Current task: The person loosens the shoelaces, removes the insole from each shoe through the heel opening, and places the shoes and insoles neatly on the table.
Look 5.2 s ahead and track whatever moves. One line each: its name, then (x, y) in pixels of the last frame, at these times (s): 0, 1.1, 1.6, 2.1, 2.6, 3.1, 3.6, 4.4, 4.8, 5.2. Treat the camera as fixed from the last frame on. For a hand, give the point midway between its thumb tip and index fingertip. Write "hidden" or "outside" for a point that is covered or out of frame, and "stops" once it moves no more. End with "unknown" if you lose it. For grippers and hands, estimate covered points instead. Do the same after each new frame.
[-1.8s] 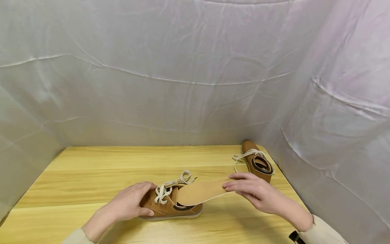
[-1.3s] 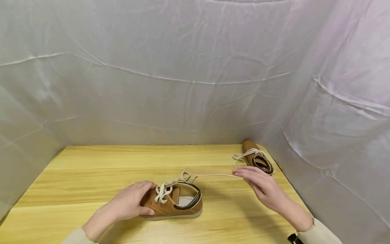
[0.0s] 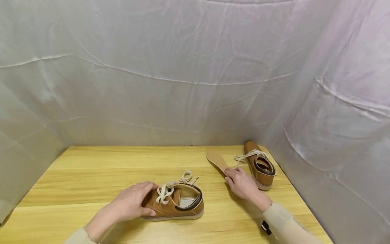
brown leather shoe: (172, 203) (172, 203) (167, 202) (169, 203) (167, 199) (157, 184) (146, 171) (136, 167) stops
left hand: (159, 200) (158, 198) (166, 194) (178, 206) (175, 197) (158, 179) (138, 169) (128, 164) stops
right hand: (226, 174) (223, 175) (206, 169) (184, 182) (180, 183) (171, 174) (157, 166) (144, 164) (155, 165) (193, 156)

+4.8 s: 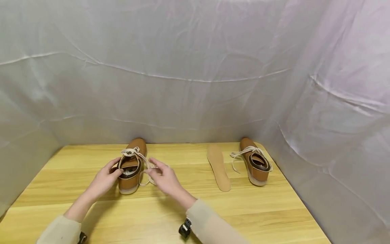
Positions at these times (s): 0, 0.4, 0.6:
right hand: (150, 163) (188, 153) (210, 149)

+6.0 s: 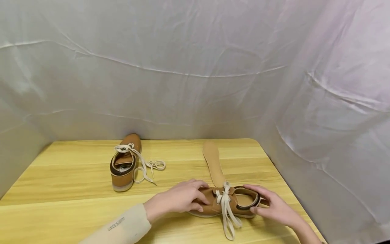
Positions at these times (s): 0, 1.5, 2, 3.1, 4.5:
brown leather shoe: (225, 202) (168, 204) stops
cream shoelace: (227, 208) (227, 208) (227, 208) (167, 200) (170, 193)
left hand: (208, 208) (153, 204) (158, 203) stops
right hand: (247, 197) (188, 191) (174, 187) (175, 184) (179, 177)

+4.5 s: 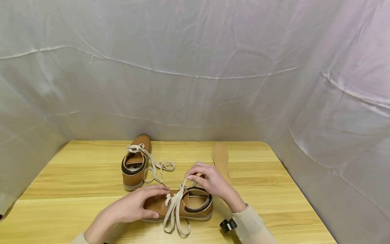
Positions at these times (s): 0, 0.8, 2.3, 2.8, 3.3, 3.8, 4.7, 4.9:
cream shoelace: (179, 195) (181, 191) (186, 186) (187, 185) (189, 184) (192, 182) (194, 180) (194, 180)
right hand: (188, 178) (192, 173) (204, 163) (208, 160) (213, 157) (217, 154) (222, 151) (223, 151)

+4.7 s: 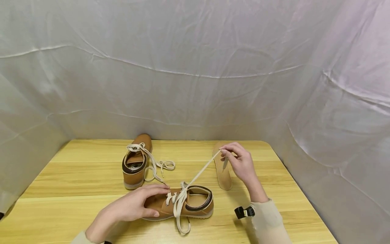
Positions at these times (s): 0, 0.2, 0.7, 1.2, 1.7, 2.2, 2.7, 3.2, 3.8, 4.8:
cream shoelace: (194, 179) (195, 179) (196, 178) (200, 176) (202, 175) (206, 173) (208, 173) (211, 172) (214, 171) (219, 170)
right hand: (222, 150) (224, 150) (227, 148) (235, 145) (239, 143) (248, 141) (253, 140) (256, 140) (262, 139) (270, 139)

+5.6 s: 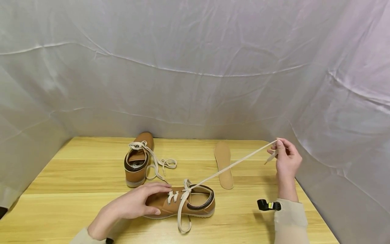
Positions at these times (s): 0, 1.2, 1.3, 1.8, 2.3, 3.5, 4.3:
cream shoelace: (225, 169) (228, 168) (229, 168) (231, 172) (223, 182) (192, 183) (182, 193)
right hand: (278, 140) (281, 140) (284, 141) (289, 142) (258, 140) (198, 166) (188, 195)

